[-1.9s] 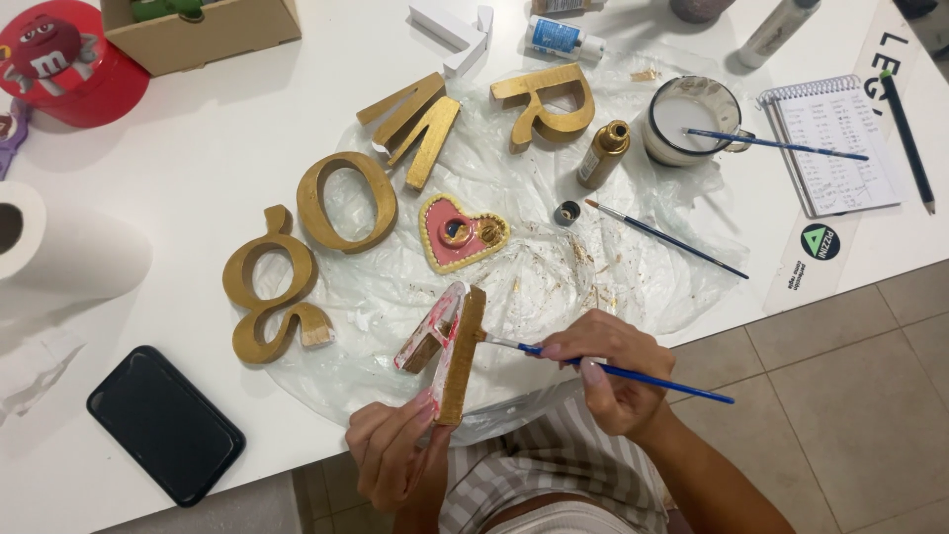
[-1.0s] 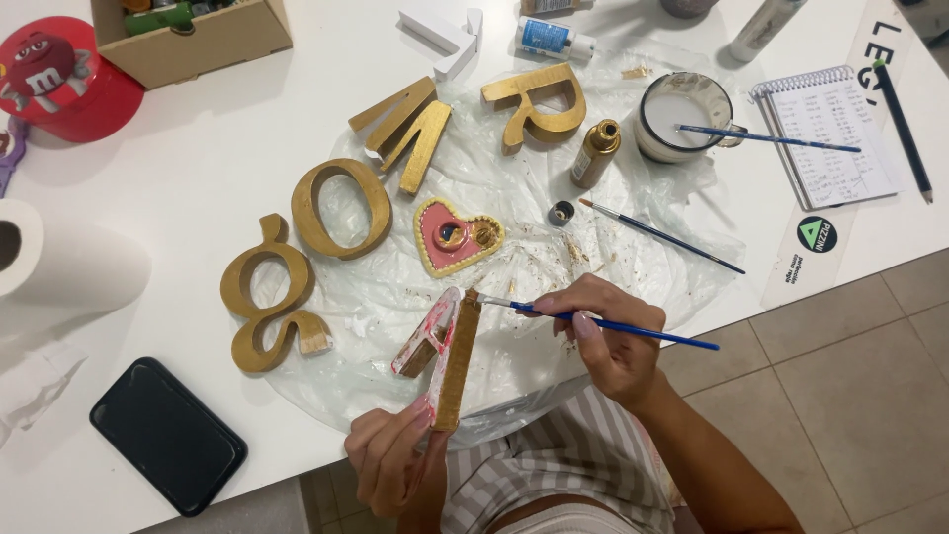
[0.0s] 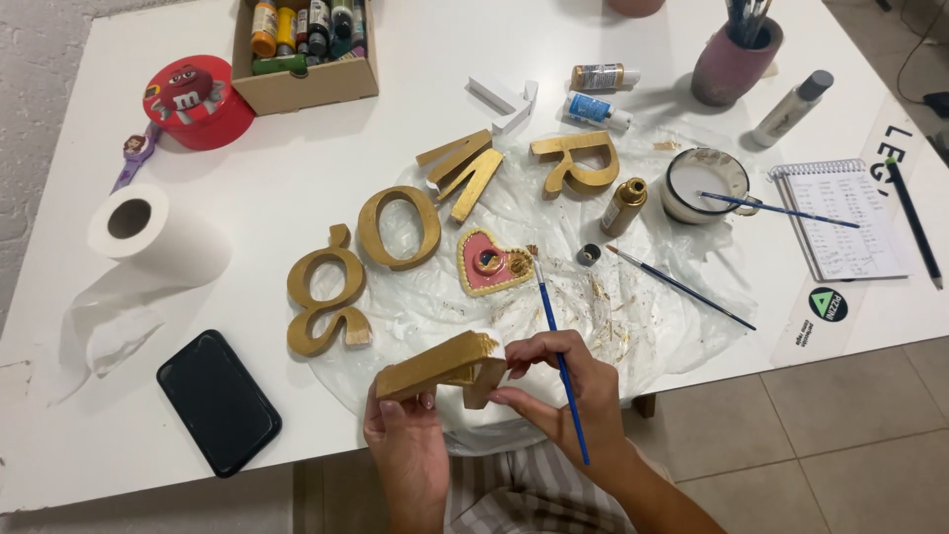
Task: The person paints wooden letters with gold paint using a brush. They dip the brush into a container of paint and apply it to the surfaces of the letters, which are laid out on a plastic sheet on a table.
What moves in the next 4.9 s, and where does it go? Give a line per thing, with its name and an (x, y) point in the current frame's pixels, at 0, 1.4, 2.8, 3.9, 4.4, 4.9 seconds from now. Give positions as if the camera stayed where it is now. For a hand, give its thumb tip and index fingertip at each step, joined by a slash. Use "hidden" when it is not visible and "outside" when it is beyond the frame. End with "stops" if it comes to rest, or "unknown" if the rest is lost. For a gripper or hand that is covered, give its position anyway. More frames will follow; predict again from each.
gold wooden letter A: (445, 368) (465, 354) stops
bright blue flat paintbrush: (559, 355) (541, 357) (557, 282) (552, 422) (609, 311) (545, 366)
left hand: (385, 404)/(392, 373) (479, 428)/(451, 381) (477, 419)/(458, 383) stops
right hand: (490, 397)/(522, 349) (485, 381)/(507, 351) (559, 269)/(559, 285) (551, 413)/(538, 414) (590, 320)/(583, 313) (497, 359)/(482, 345)

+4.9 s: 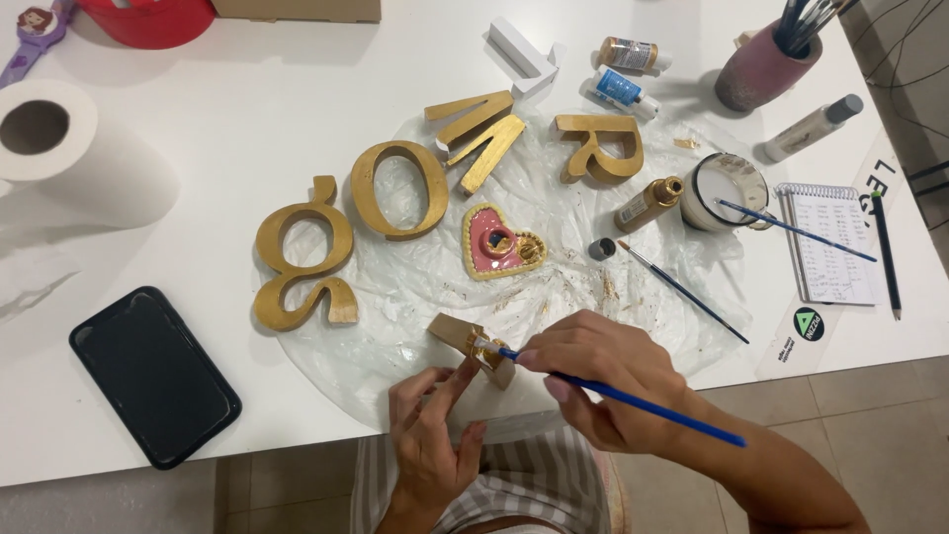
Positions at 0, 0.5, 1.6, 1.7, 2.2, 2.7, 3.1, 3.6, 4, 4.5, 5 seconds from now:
bright blue flat paintbrush: (608, 392) (651, 443) (664, 405) (685, 417) (615, 429) (606, 448) (573, 474) (551, 476) (672, 378) (608, 263) (645, 281)
left hand: (478, 417)/(461, 375) (476, 417)/(462, 378) (477, 421)/(462, 378) (477, 421)/(462, 378) (472, 416)/(457, 374) (469, 414)/(455, 374) (466, 415)/(451, 378) (468, 416)/(453, 377) (467, 419)/(453, 380) (455, 419)/(440, 385) (478, 409)/(467, 370)
right hand: (550, 378)/(529, 358) (595, 421)/(567, 403) (605, 383)/(580, 374) (629, 394)/(602, 380) (597, 416)/(589, 404) (594, 434)/(578, 422) (557, 466)/(559, 447) (532, 444)/(544, 444) (651, 369)/(636, 356) (579, 275)/(550, 292) (609, 298)/(575, 311)

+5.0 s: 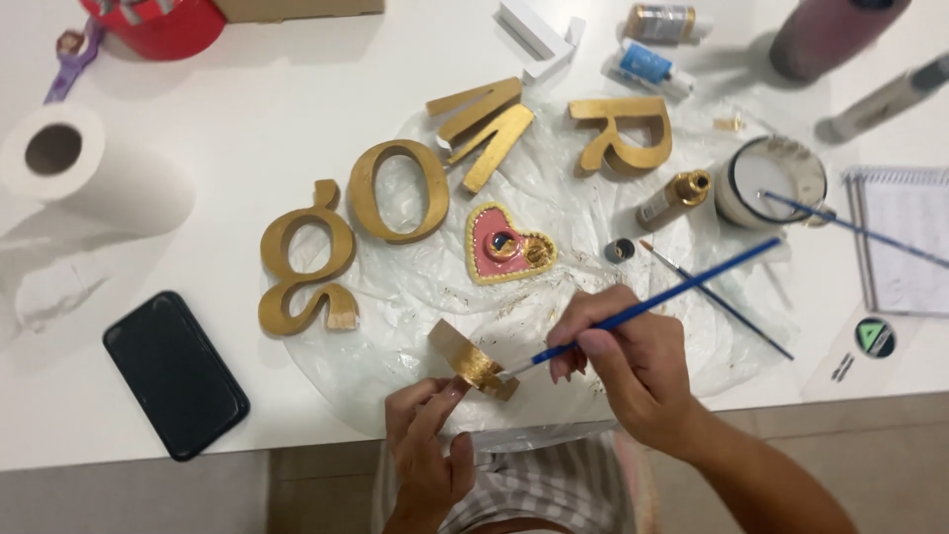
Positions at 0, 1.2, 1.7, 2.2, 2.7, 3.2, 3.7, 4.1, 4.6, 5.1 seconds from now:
bright blue flat paintbrush: (635, 310) (593, 296) (567, 277) (563, 249) (574, 282) (613, 318) (627, 309) (607, 324) (603, 312) (607, 299)
right hand: (589, 331)/(555, 340) (548, 322)/(533, 334) (518, 311)/(506, 328) (525, 276)/(513, 296) (540, 305)/(522, 322) (571, 336)/(544, 346) (599, 318)/(567, 331) (567, 340)/(538, 351) (558, 330)/(533, 342) (564, 317)/(539, 333)

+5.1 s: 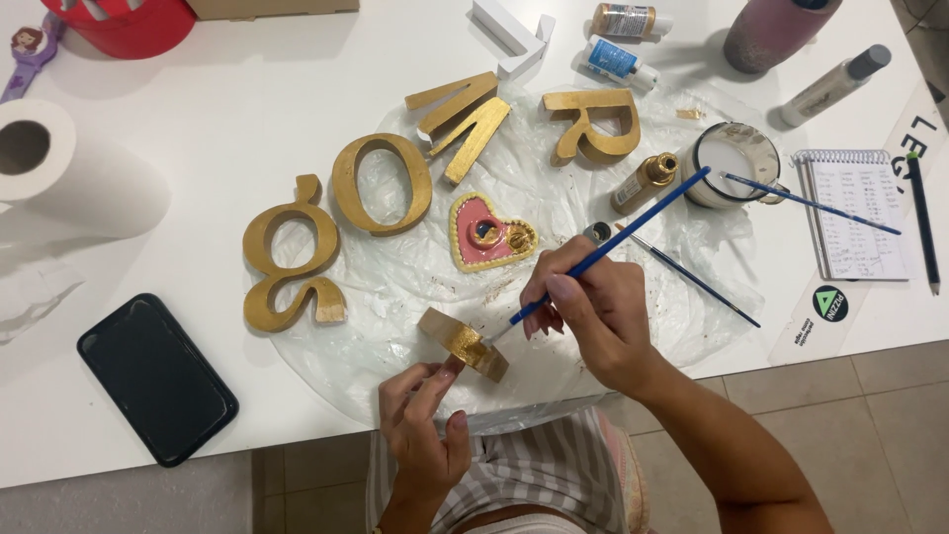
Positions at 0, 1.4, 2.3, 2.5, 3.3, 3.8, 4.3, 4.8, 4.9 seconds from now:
bright blue flat paintbrush: (593, 258) (600, 303) (603, 306) (606, 305) (612, 313) (559, 484) (562, 496) (618, 463) (604, 456)
right hand: (555, 277)/(531, 297) (574, 309)/(547, 323) (574, 313)/(553, 326) (589, 309)/(569, 321) (588, 312)/(578, 332) (518, 471)/(527, 436) (538, 517)/(532, 460) (558, 434)/(540, 417) (544, 427)/(533, 411)

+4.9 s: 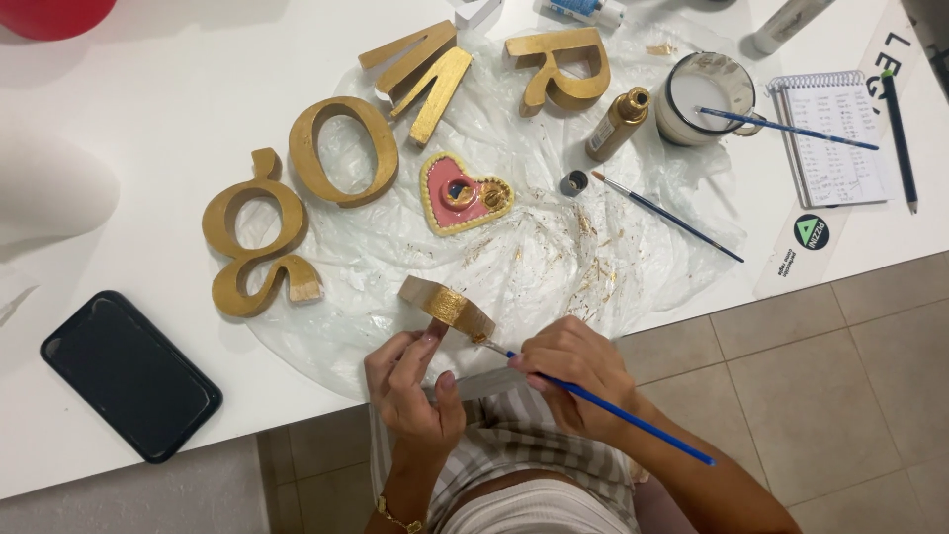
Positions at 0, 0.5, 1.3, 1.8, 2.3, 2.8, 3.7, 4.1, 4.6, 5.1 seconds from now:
bright blue flat paintbrush: (593, 399) (620, 368) (605, 264) (585, 244) (594, 244) (584, 243) (586, 247) (579, 261) (585, 263) (596, 254)
right hand: (531, 377)/(519, 363) (539, 358)/(527, 353) (561, 287)/(539, 288) (546, 267)/(524, 277) (565, 259)/(541, 268) (560, 258)/(539, 267) (560, 264)/(538, 275) (546, 283)/(523, 295) (552, 283)/(531, 297) (561, 272)/(537, 281)

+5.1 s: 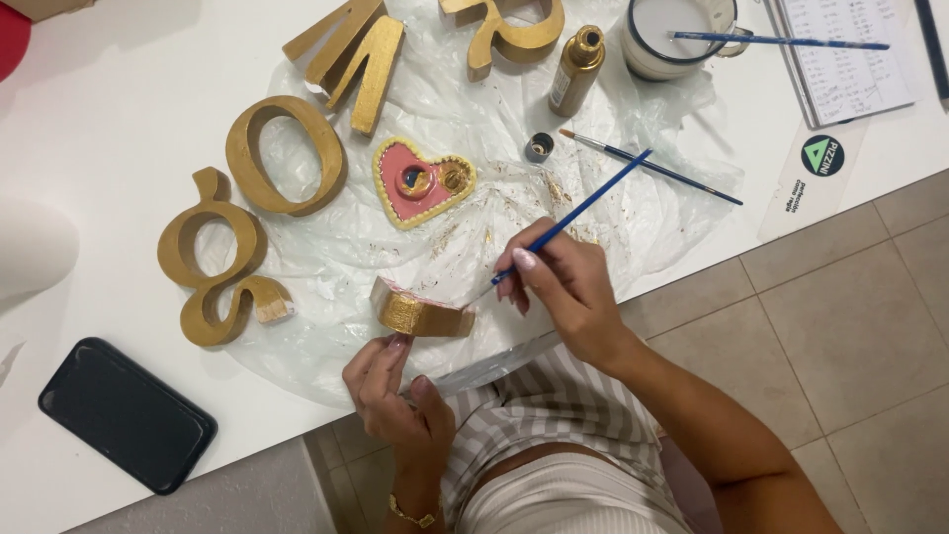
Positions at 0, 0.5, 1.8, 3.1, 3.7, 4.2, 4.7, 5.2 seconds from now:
bright blue flat paintbrush: (558, 228) (548, 247) (559, 322) (563, 278) (554, 248) (563, 237) (551, 247) (549, 258)
right hand: (520, 255)/(499, 267) (508, 274)/(489, 288) (540, 344)/(539, 329) (531, 298)/(520, 299) (519, 275)/(515, 278) (532, 258)/(527, 261) (519, 271)/(508, 280) (516, 277)/(511, 290)

